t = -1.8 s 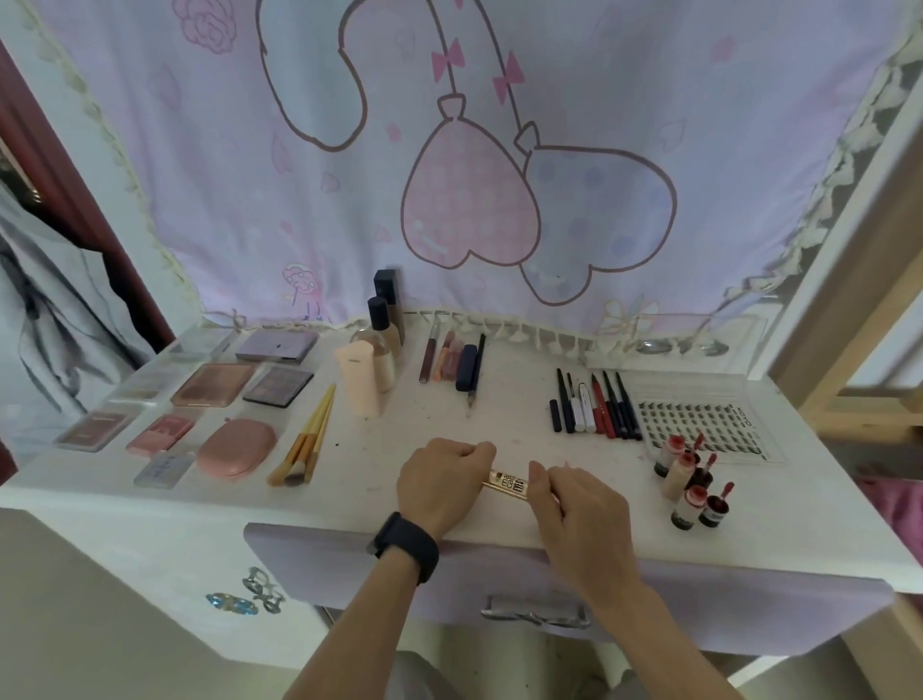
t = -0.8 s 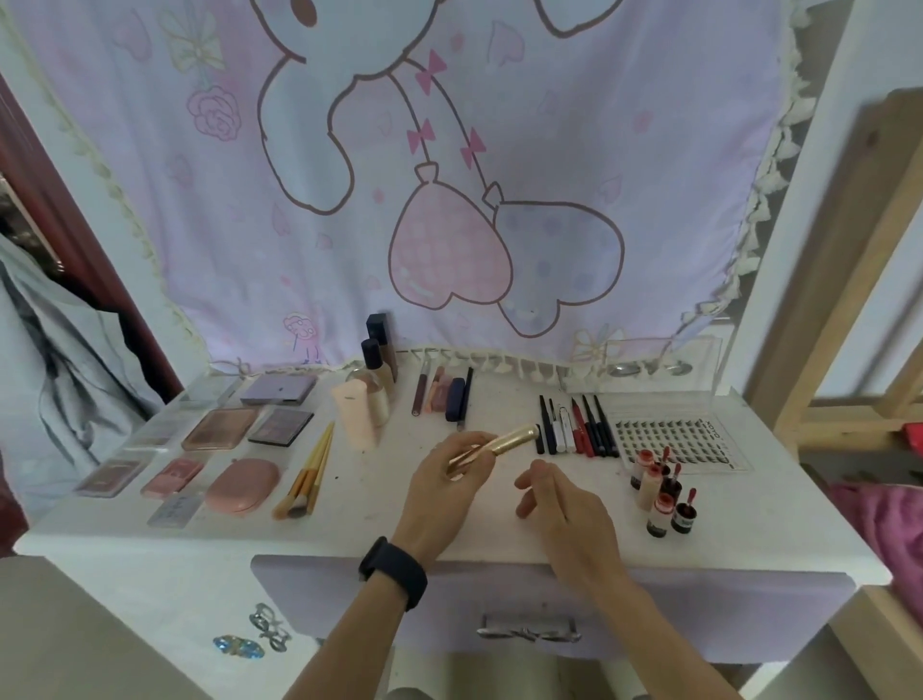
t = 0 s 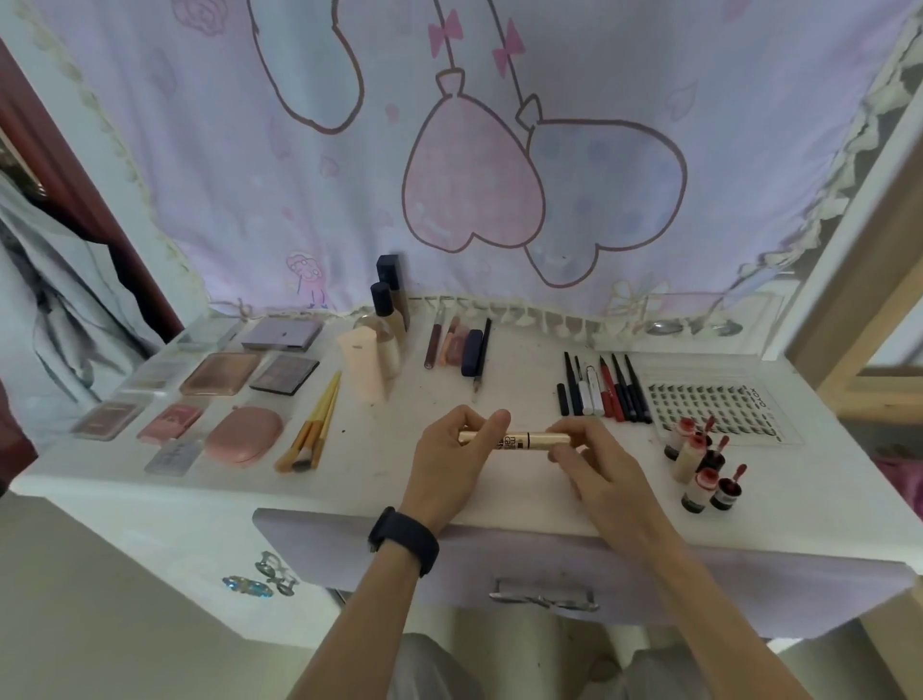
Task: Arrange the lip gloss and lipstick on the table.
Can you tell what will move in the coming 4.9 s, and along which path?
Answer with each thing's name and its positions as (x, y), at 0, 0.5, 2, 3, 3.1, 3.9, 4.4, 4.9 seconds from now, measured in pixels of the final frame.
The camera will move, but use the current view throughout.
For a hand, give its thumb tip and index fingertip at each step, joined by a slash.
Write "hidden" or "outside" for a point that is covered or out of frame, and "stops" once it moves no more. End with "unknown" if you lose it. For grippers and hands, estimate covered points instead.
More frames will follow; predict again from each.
gold mascara tube: (493, 439) (496, 442) (499, 445) (480, 420) (478, 408) (504, 369) (423, 349) (463, 356)
gold mascara cap with wand: (549, 440) (551, 445) (553, 447) (564, 391) (570, 372) (602, 344) (675, 275) (599, 359)
left hand: (501, 411)/(487, 446) (502, 415)/(490, 447) (501, 415)/(487, 450) (471, 394)/(486, 423) (471, 379)/(481, 415) (488, 346)/(508, 378) (419, 324)/(434, 337) (462, 360)/(479, 360)
right hand: (554, 442)/(544, 442) (552, 442)/(551, 429) (556, 437)/(548, 442) (563, 391)/(553, 392) (574, 373)/(560, 373) (617, 301)/(646, 363) (701, 254)/(685, 288) (609, 356)/(589, 355)

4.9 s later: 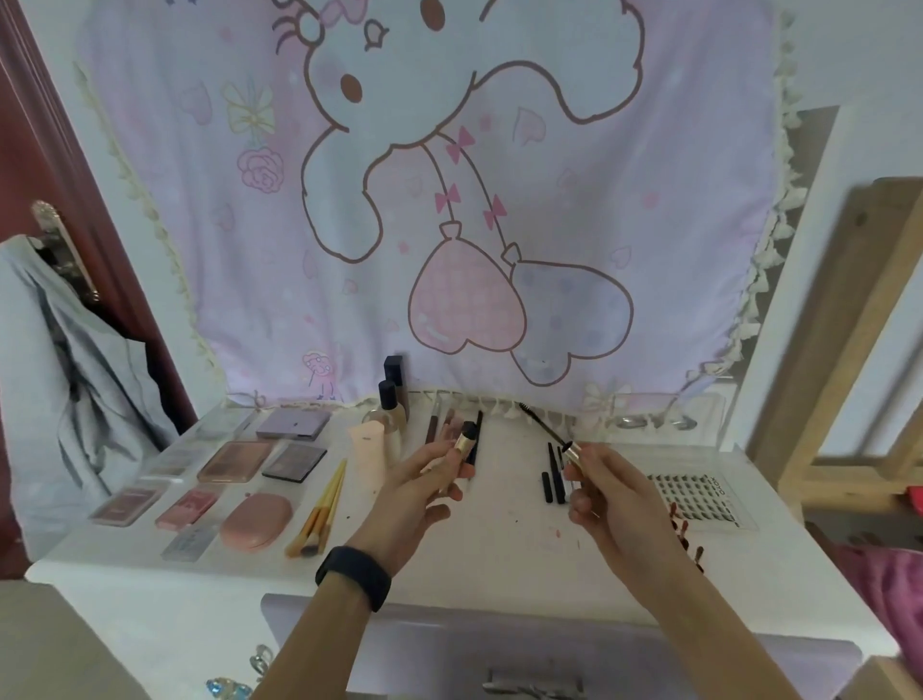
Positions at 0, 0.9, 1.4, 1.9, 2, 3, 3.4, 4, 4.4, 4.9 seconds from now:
gold mascara tube: (460, 449) (502, 451) (514, 472) (509, 473) (508, 473) (521, 469) (529, 470) stops
gold mascara cap with wand: (571, 452) (581, 497) (562, 500) (529, 466) (527, 475) (541, 479) stops
long black makeup pencil: (477, 430) (477, 430) (477, 430) (477, 430) (477, 430) (477, 430) (477, 430) (477, 430) (477, 430) (489, 455)
left hand: (459, 453)/(473, 453) (502, 446)/(498, 449) (521, 456)/(512, 467) (515, 473)/(506, 476) (513, 474)/(505, 476) (540, 472)/(513, 463) (546, 469)/(521, 462) (487, 448)/(481, 431) (496, 458)/(481, 445) (474, 471)/(463, 467)
right hand: (578, 450)/(562, 449) (584, 502)/(571, 497) (564, 503)/(562, 500) (528, 462)/(538, 480) (523, 466)/(536, 478) (556, 551)/(559, 541) stops

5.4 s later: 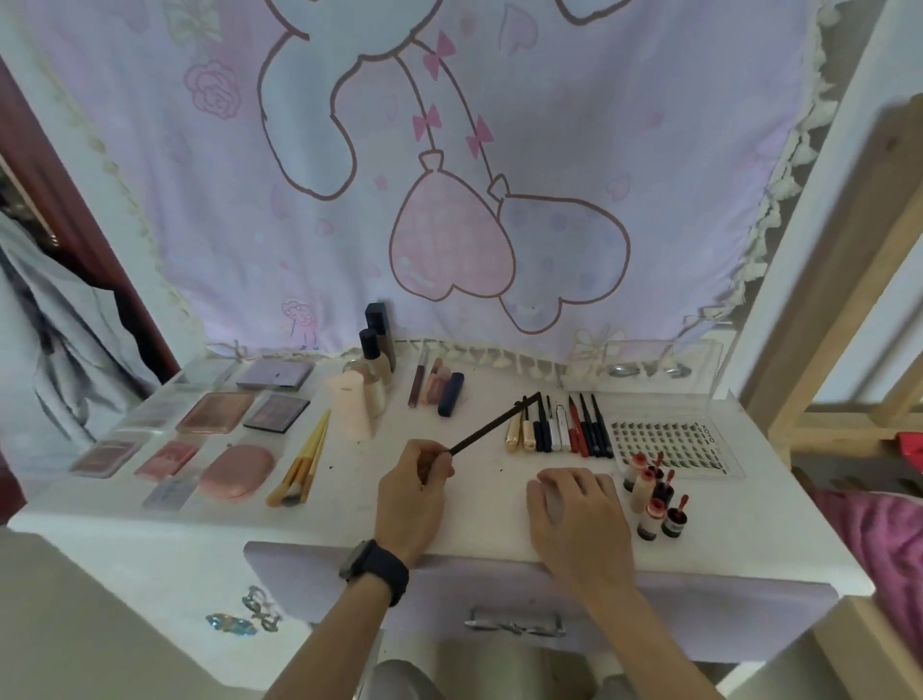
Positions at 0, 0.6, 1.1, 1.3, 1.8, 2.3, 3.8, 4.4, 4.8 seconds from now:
long black makeup pencil: (483, 430) (517, 456) (594, 438) (594, 448) (635, 438) (578, 408) (410, 494) (475, 446) (485, 434)
left hand: (444, 454)/(446, 453) (450, 486)/(456, 472) (481, 471)/(473, 473) (489, 483)/(481, 481) (551, 477)/(523, 490) (489, 410)/(492, 419) (430, 498)/(427, 492) (483, 420)/(490, 420) (501, 412)/(505, 413)
right hand: (533, 488)/(541, 484) (532, 429)/(510, 453) (629, 405)/(590, 430) (628, 416)/(593, 439) (677, 400)/(645, 426) (622, 406)/(599, 406) (655, 573)/(646, 606) (548, 466)/(544, 452) (551, 466)/(549, 455)

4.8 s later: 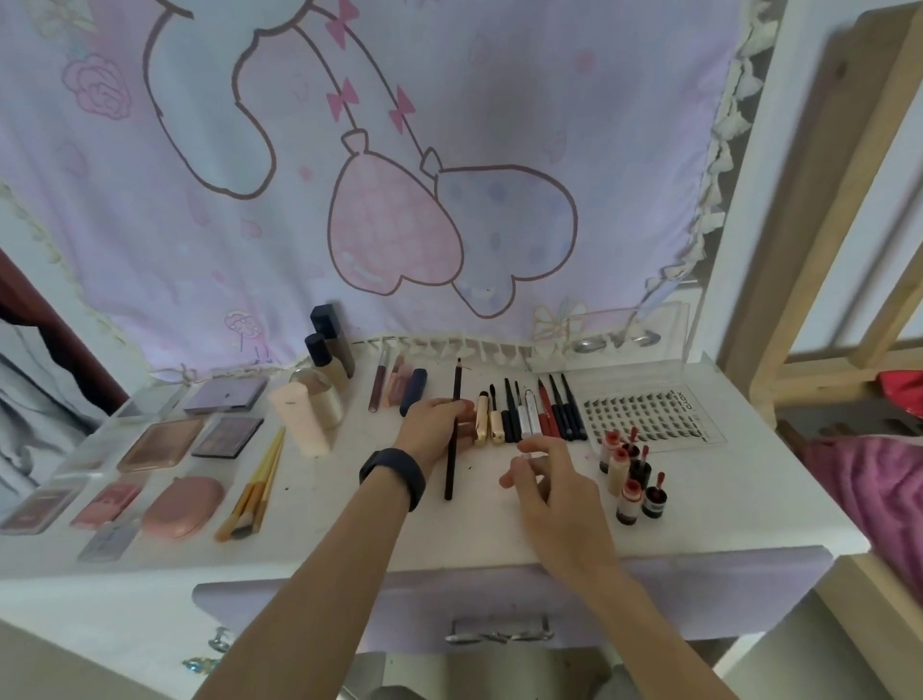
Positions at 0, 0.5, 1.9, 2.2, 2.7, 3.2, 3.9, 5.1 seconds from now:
long black makeup pencil: (454, 430) (446, 424) (467, 402) stops
small clear pencil cap: hidden hidden hidden (485, 471) (452, 424) hidden hidden hidden
left hand: (466, 405)/(471, 406) (457, 396)/(455, 397) (457, 403)/(458, 401) (481, 465)/(484, 459) (449, 426)/(449, 430) (453, 414)/(456, 420) (447, 407)/(452, 412) (415, 410)/(422, 375)
right hand: (519, 459)/(515, 447) (517, 467)/(514, 456) (505, 472)/(501, 459) (492, 460)/(490, 443) (502, 462)/(500, 441) (501, 481)/(496, 467) (487, 507)/(488, 496) (487, 505)/(487, 493)

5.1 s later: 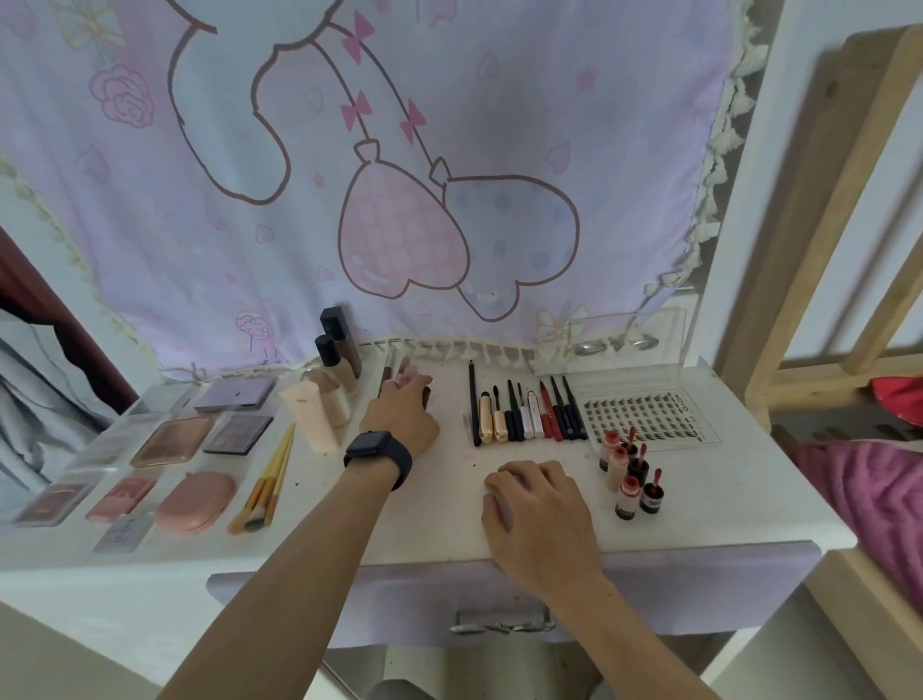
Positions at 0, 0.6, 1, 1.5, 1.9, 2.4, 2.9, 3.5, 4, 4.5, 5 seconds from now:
navy cosmetic bottle with white tip: hidden (430, 454) (459, 463) (478, 492) (468, 503) (407, 484) (469, 474) (590, 435) (584, 437) (585, 401) (684, 404)
navy bottle cap: hidden (473, 465) (494, 493) (499, 484) (502, 504) (509, 478) (561, 500) (696, 455) (671, 452) (658, 449) (656, 450)
left hand: (421, 409)/(428, 375) (434, 460)/(418, 436) (469, 471)/(469, 463) (478, 499)/(503, 457) (477, 502)/(480, 486) (410, 485)/(425, 473) (466, 464)/(474, 462) (593, 429)/(593, 429) (590, 438)/(588, 432) (589, 396)/(592, 388) (670, 392)/(666, 374)
right hand: (492, 500)/(491, 489) (507, 465)/(486, 472) (504, 472)/(476, 508) (500, 454)/(506, 507) (491, 466)/(497, 528) (511, 447)/(510, 509) (571, 525)/(555, 495) (690, 460)/(693, 440) (665, 453)/(672, 433) (658, 452)/(659, 423) (685, 427)/(686, 407)

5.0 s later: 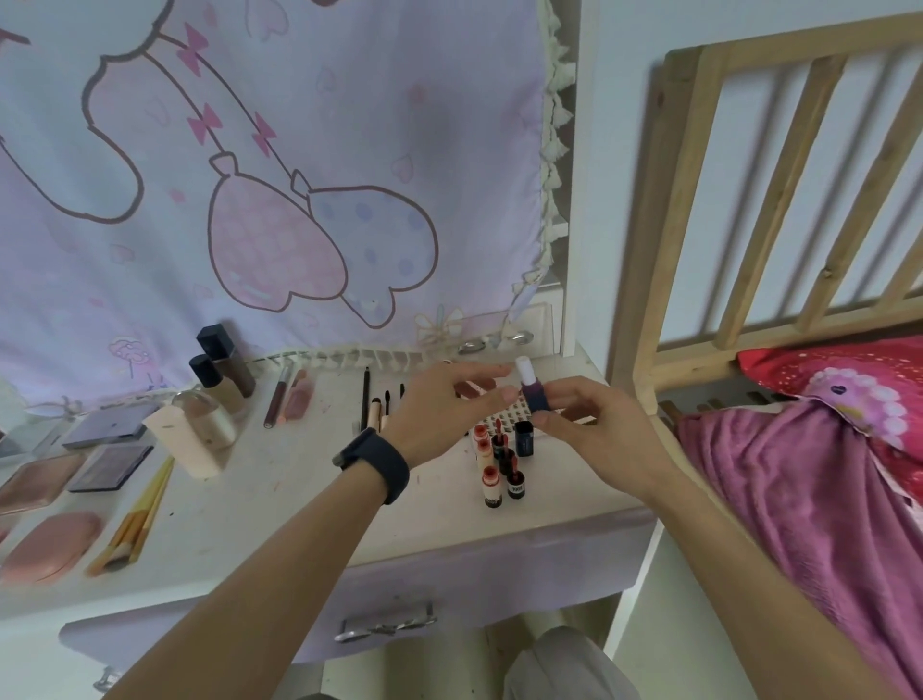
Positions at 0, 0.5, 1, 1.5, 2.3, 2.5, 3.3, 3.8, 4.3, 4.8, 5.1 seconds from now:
navy cosmetic bottle with white tip: (534, 394) (550, 433) stops
short pink lip gloss: (298, 398) (298, 398) (298, 398) (298, 398) (298, 398) (298, 410) (295, 464) (341, 468) (352, 479) stops
left hand: (511, 385)/(513, 368) (444, 466)/(450, 445) (446, 460)/(453, 445) (447, 470)/(454, 445) (306, 444)/(306, 410) (313, 416)/(307, 388) (285, 471)/(287, 452) (329, 469)/(333, 458) (333, 458)/(341, 497) (324, 449)/(341, 483) (323, 449)/(334, 487)
right hand: (535, 415)/(533, 397) (550, 445)/(547, 425) (554, 442)/(547, 428) (571, 456)/(572, 436) (354, 509)/(370, 472) (354, 507)/(368, 470) (350, 506)/(369, 466) (342, 438)/(327, 479) (352, 454)/(361, 497) (346, 467)/(350, 458) (356, 451)/(352, 477)

